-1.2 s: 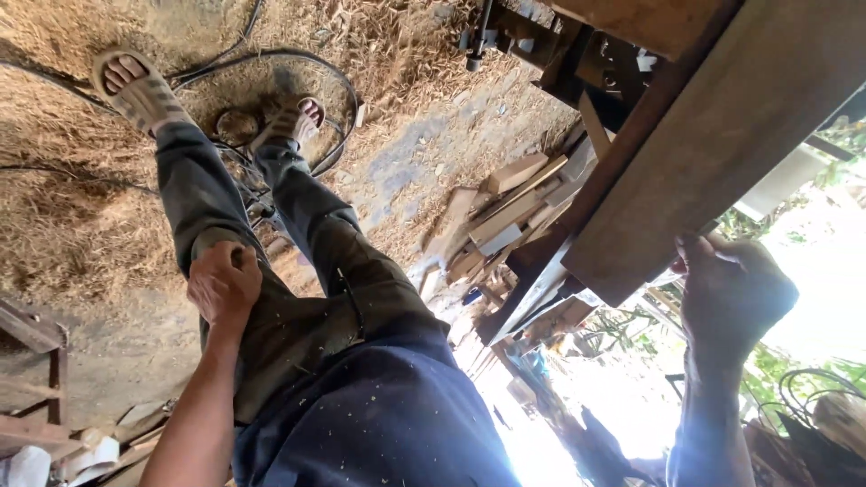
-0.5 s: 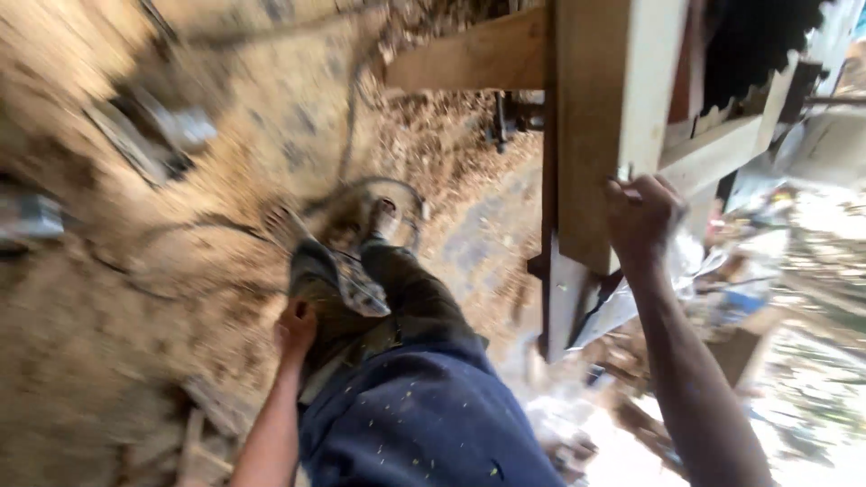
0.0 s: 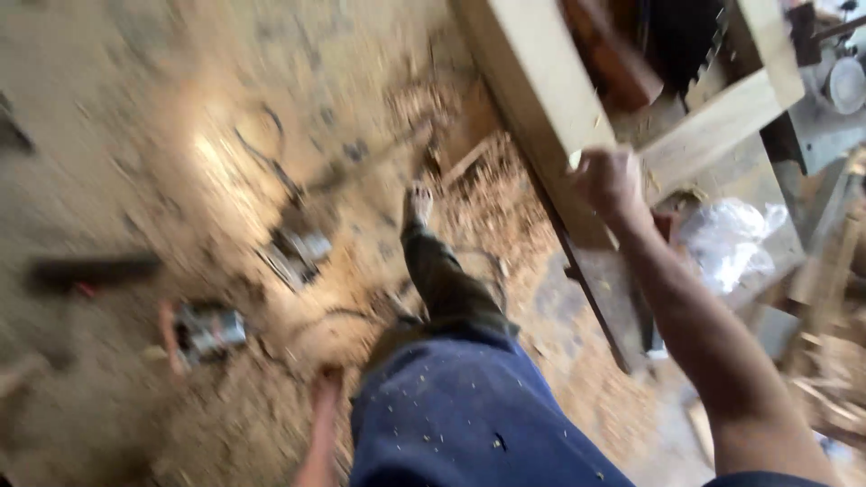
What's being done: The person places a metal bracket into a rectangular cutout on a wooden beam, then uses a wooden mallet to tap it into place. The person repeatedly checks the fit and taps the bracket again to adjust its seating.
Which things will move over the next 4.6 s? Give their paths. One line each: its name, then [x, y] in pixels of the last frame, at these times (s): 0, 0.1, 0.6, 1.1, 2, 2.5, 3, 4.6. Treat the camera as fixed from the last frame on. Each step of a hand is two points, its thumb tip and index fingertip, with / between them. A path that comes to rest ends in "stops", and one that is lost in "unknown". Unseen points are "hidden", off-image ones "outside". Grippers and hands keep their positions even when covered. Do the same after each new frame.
metal hinge bracket: [576, 160] [571, 163] [618, 161] [650, 109] outside stops
reddish wooden mallet club: [609, 51] [609, 51] [609, 51] [609, 51] [609, 51] outside outside outside
chisel with red handle: hidden [674, 249] [674, 249] [674, 249] [674, 249] [656, 277] [763, 91] outside
left hand: [339, 361]/[339, 367] [338, 361]/[341, 372] [340, 231]/[336, 229] outside outside [592, 4]/outside outside outside/[318, 6]
right hand: [579, 171]/[577, 174] [577, 172]/[576, 181] [624, 152]/[625, 157] [659, 86]/[660, 94] [665, 147]/[683, 132] [637, 268]/[667, 253] [756, 104]/[804, 47] outside

